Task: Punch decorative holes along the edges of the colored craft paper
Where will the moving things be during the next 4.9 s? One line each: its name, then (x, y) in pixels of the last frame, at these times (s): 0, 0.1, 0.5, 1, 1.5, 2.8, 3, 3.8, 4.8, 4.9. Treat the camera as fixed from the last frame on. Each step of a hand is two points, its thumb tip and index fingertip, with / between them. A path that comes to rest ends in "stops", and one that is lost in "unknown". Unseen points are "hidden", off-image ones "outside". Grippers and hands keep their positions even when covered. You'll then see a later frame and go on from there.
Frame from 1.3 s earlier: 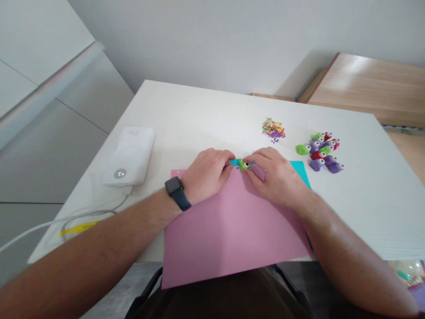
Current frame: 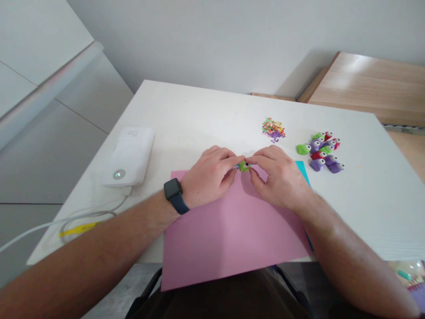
left hand: (234, 169)/(247, 162) (235, 170)/(248, 162) (235, 171)/(250, 164) (236, 172)/(248, 167) (234, 172)/(251, 165) (232, 171)/(248, 164) (228, 170)/(243, 153) (229, 169)/(236, 164) stops
right hand: (253, 171)/(245, 168) (254, 171)/(245, 170) (255, 174)/(246, 174) (254, 175)/(247, 179) (254, 175)/(246, 177) (255, 172)/(247, 174) (255, 172)/(246, 169) (253, 169)/(244, 163) stops

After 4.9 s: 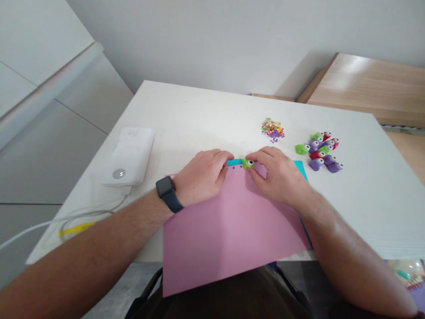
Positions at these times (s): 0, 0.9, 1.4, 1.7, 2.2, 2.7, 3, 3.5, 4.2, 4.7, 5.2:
left hand: (227, 166)/(234, 163) (227, 168)/(233, 163) (232, 169)/(250, 159) (235, 173)/(252, 163) (234, 175)/(250, 166) (231, 177)/(248, 167) (231, 177)/(249, 168) (230, 171)/(245, 161) (230, 170)/(237, 166) stops
right hand: (253, 167)/(246, 163) (251, 170)/(245, 165) (257, 170)/(248, 166) (257, 172)/(250, 174) (255, 174)/(250, 177) (255, 174)/(250, 179) (254, 174)/(248, 179) (256, 170)/(249, 171) (252, 168)/(245, 164) (255, 165)/(249, 159) (256, 167)/(250, 161)

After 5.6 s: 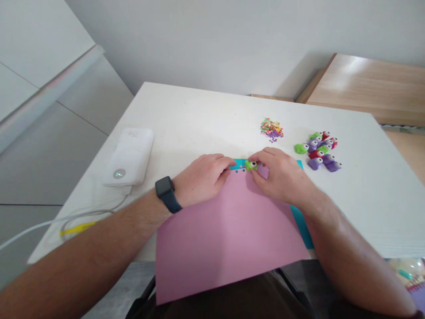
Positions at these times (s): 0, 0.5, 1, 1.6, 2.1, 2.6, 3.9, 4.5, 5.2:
left hand: (228, 170)/(236, 169) (227, 170)/(234, 169) (227, 171)/(235, 168) (229, 170)/(242, 161) (235, 177)/(252, 166) (235, 178)/(248, 167) (231, 170)/(237, 164) (236, 174)/(252, 165) (236, 177)/(256, 168)
right hand: (255, 169)/(249, 164) (254, 171)/(248, 166) (254, 172)/(247, 167) (256, 173)/(248, 165) (258, 174)/(253, 177) (259, 174)/(251, 177) (258, 175)/(250, 176) (258, 176)/(251, 177) (257, 176)/(256, 183)

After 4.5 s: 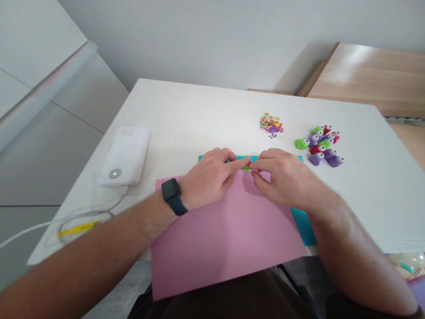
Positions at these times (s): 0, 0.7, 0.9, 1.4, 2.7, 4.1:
left hand: (234, 171)/(250, 162) (234, 174)/(254, 165) (234, 175)/(253, 166) (233, 176)/(251, 167) (228, 171)/(237, 166) (231, 175)/(239, 177)
right hand: (257, 173)/(249, 174) (256, 173)/(255, 180) (256, 172)/(257, 181) (257, 172)/(259, 182) (254, 162)/(248, 158) (252, 147)/(242, 150)

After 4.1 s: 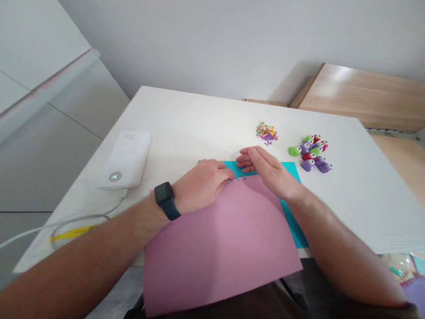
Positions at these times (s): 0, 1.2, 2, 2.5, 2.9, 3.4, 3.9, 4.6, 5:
green one-eyed craft punch: hidden (265, 154) (246, 165) stops
right hand: (251, 153)/(240, 156) (270, 133)/(261, 129) (243, 167)/(241, 160) (275, 127)/(252, 137) (285, 125)/(264, 131) (285, 124)/(266, 129) (248, 168)/(245, 163) (251, 165)/(246, 161) (252, 166)/(245, 162)

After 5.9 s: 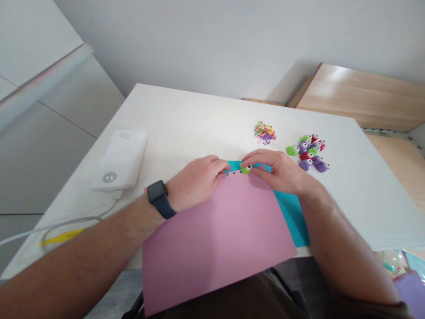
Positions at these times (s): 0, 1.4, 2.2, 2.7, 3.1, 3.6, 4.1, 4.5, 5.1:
left hand: (225, 173)/(230, 173) (224, 173)/(229, 172) (223, 173)/(228, 173) (223, 173)/(228, 173) (224, 172)/(230, 170) (234, 179)/(248, 167) (238, 179)/(251, 168) (237, 180)/(250, 170) (237, 179)/(251, 167)
right hand: (253, 170)/(240, 169) (254, 173)/(241, 170) (254, 172)/(241, 170) (254, 173)/(240, 169) (254, 170)/(243, 165) (250, 166)/(254, 171) (251, 165)/(258, 175) (252, 165)/(257, 174) (252, 165)/(254, 174)

